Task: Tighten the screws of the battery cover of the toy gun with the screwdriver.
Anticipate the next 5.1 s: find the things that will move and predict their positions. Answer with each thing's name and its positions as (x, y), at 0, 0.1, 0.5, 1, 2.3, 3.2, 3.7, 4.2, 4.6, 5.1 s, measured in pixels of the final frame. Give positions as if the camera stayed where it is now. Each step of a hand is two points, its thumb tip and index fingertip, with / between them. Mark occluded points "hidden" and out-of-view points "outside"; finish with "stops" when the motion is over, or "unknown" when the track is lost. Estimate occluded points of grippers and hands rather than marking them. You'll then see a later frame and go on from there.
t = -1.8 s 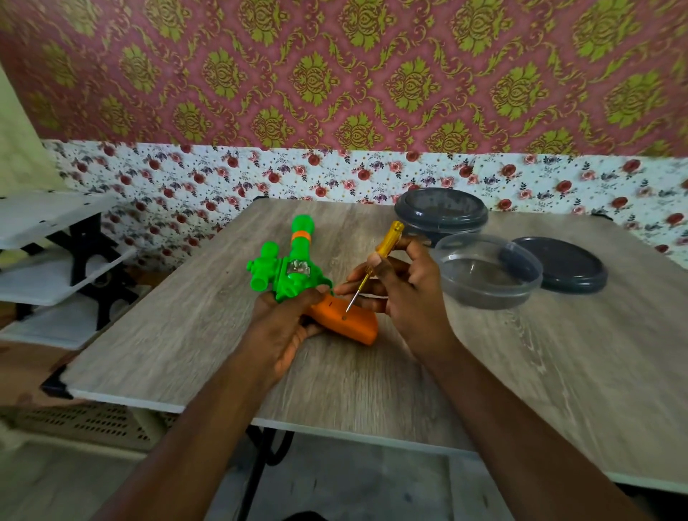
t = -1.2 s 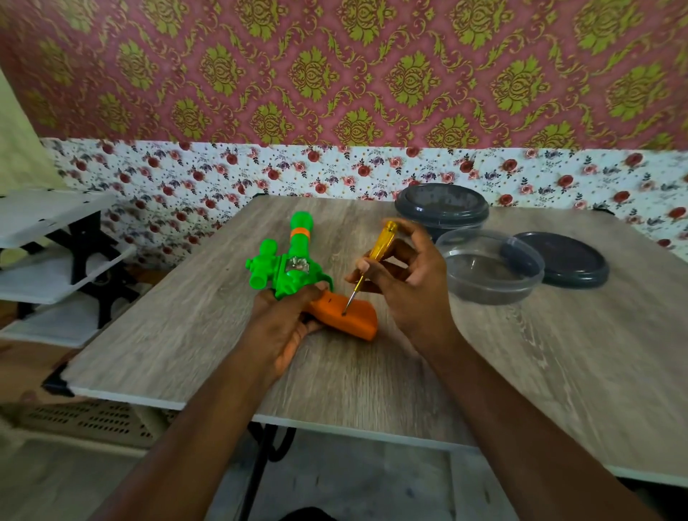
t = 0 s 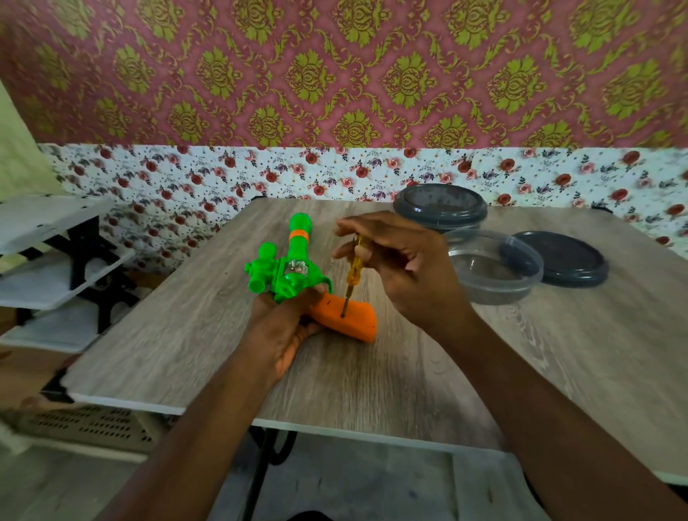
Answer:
right hand: (364, 245)/(347, 223) (353, 249)/(344, 223) (342, 243)/(339, 214) (347, 251)/(342, 229) (356, 251)/(326, 230) (335, 250)/(332, 226) (345, 238)/(336, 228) (346, 239)/(330, 228) (346, 235)/(336, 227) (348, 241)/(331, 229)

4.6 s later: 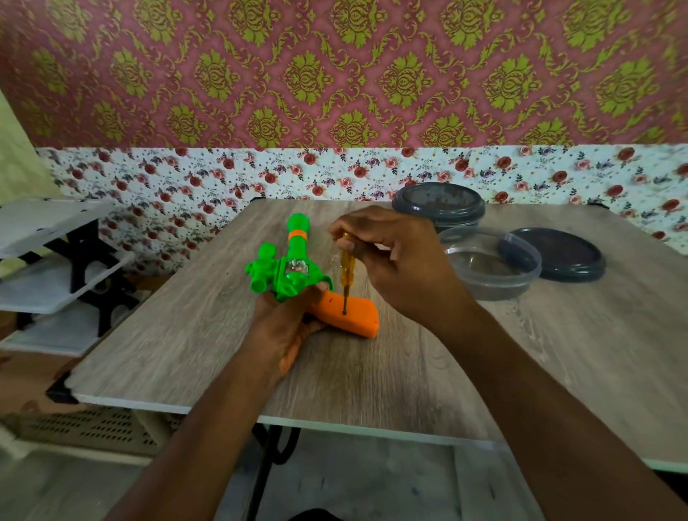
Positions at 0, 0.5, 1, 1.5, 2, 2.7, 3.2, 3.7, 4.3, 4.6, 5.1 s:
right hand: (347, 233)/(337, 225) (348, 239)/(332, 227) (350, 230)/(336, 222) (347, 240)/(332, 223) (356, 234)/(334, 217) (343, 243)/(343, 223) (349, 243)/(334, 228) (339, 244)/(341, 220) (333, 248)/(354, 240) (355, 246)/(348, 212) (366, 247)/(355, 220)

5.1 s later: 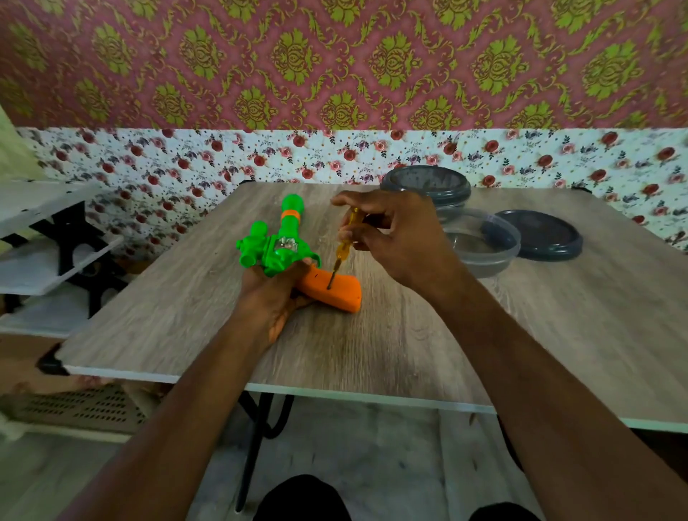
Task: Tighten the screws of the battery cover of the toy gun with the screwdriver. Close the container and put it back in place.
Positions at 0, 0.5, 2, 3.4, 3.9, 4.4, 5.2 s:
green and orange toy gun: (288, 256) (288, 255) (263, 252) stops
yellow screwdriver: (343, 248) (337, 248) hidden (357, 250) stops
clear round plastic container: (476, 243) (476, 243) (476, 243) (476, 243) (476, 243) (462, 241) (459, 241)
left hand: (310, 263)/(300, 248) (309, 263)/(299, 246) (272, 250)/(271, 251) (345, 242)/(342, 228) (456, 264)/(441, 241) (443, 256)/(427, 239) (446, 256)/(426, 240)
right hand: (348, 223)/(338, 197) (355, 215)/(333, 199) (362, 271)/(342, 268) (427, 234)/(421, 223) (540, 249)/(533, 237) (512, 248)/(521, 240) (528, 239)/(535, 213)

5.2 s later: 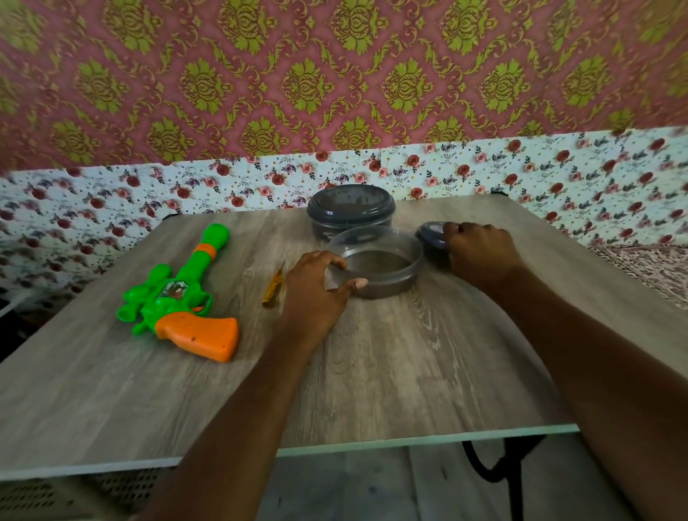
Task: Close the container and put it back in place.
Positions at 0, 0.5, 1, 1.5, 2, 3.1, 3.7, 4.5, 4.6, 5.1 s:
yellow screwdriver: (274, 286) (274, 286) (274, 286) (274, 286) (274, 286) (274, 286) (284, 293) (300, 304) (295, 305) (251, 238)
clear round plastic container: (374, 263) (380, 275) (383, 282) (389, 278) (376, 271) (372, 286) (381, 286) (359, 279) (354, 273) (303, 215)
dark grey round lid: (449, 237) (389, 241) (386, 250) (390, 252) (375, 248) (370, 258) (380, 263) (359, 257) (354, 253) (303, 198)
larger container with dark lid: (351, 212) (351, 212) (351, 212) (351, 212) (351, 212) (351, 212) (351, 212) (351, 212) (351, 212) (364, 204)
left hand: (364, 279)/(345, 264) (367, 282)/(347, 258) (369, 280)/(350, 235) (368, 278)/(353, 243) (364, 258)/(350, 253) (355, 264)/(347, 248) (318, 242)/(322, 257) (344, 251)/(333, 270) (334, 251)/(324, 268) (282, 193)/(278, 208)
right hand: (444, 251)/(449, 225) (414, 261)/(411, 237) (390, 275)/(389, 243) (411, 232)/(415, 228) (413, 236)/(410, 240) (404, 230)/(396, 245) (409, 232)/(396, 243) (403, 229)/(387, 249) (403, 219)/(394, 238) (369, 193)/(387, 214)

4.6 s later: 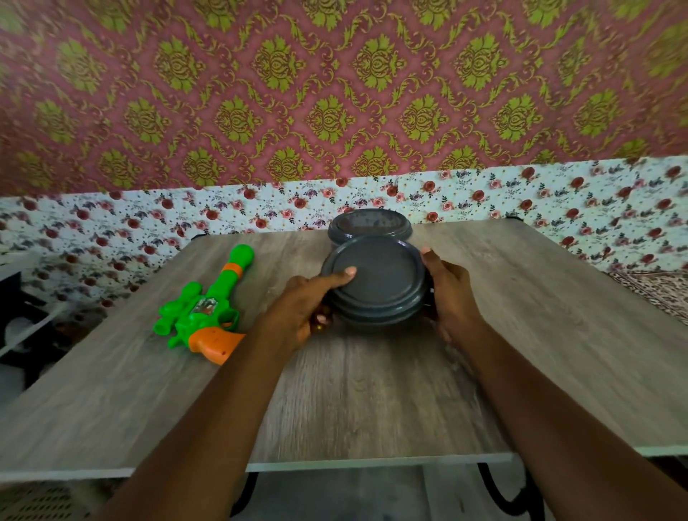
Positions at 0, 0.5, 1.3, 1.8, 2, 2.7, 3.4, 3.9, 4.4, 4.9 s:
yellow screwdriver: (319, 323) (278, 257) hidden hidden hidden hidden hidden outside outside outside
clear round plastic container: (375, 294) (327, 244) (282, 80) (143, 61) (25, 58) outside outside outside outside outside
dark grey round lid: (375, 275) (326, 225) (282, 70) (143, 52) (27, 49) outside outside outside outside outside
larger container with dark lid: (370, 229) (383, 231) (388, 118) (279, 102) (203, 101) outside outside outside outside outside
left hand: (357, 272)/(346, 289) (307, 217)/(302, 231) (253, 36)/(255, 99) (84, 21)/(93, 60) outside outside outside outside outside outside
right hand: (422, 244)/(412, 261) (387, 217)/(404, 237) (408, 107)/(431, 144) (293, 83)/(317, 116) (210, 83)/(236, 111) outside outside outside outside outside

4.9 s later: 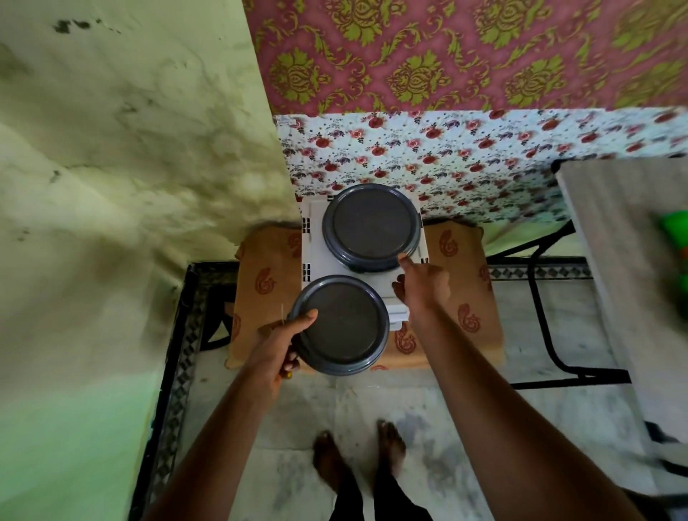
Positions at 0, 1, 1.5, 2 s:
yellow screwdriver: (286, 342) (321, 287) (319, 261) hidden
clear round plastic container: (339, 328) (386, 338) hidden hidden
dark grey round lid: (339, 323) (386, 333) (380, 322) (374, 312)
left hand: (317, 313)/(307, 328) (329, 282)/(327, 290) (322, 260)/(319, 265) (321, 254)/(321, 259)
right hand: (399, 252)/(404, 271) (403, 336)/(409, 344) unknown

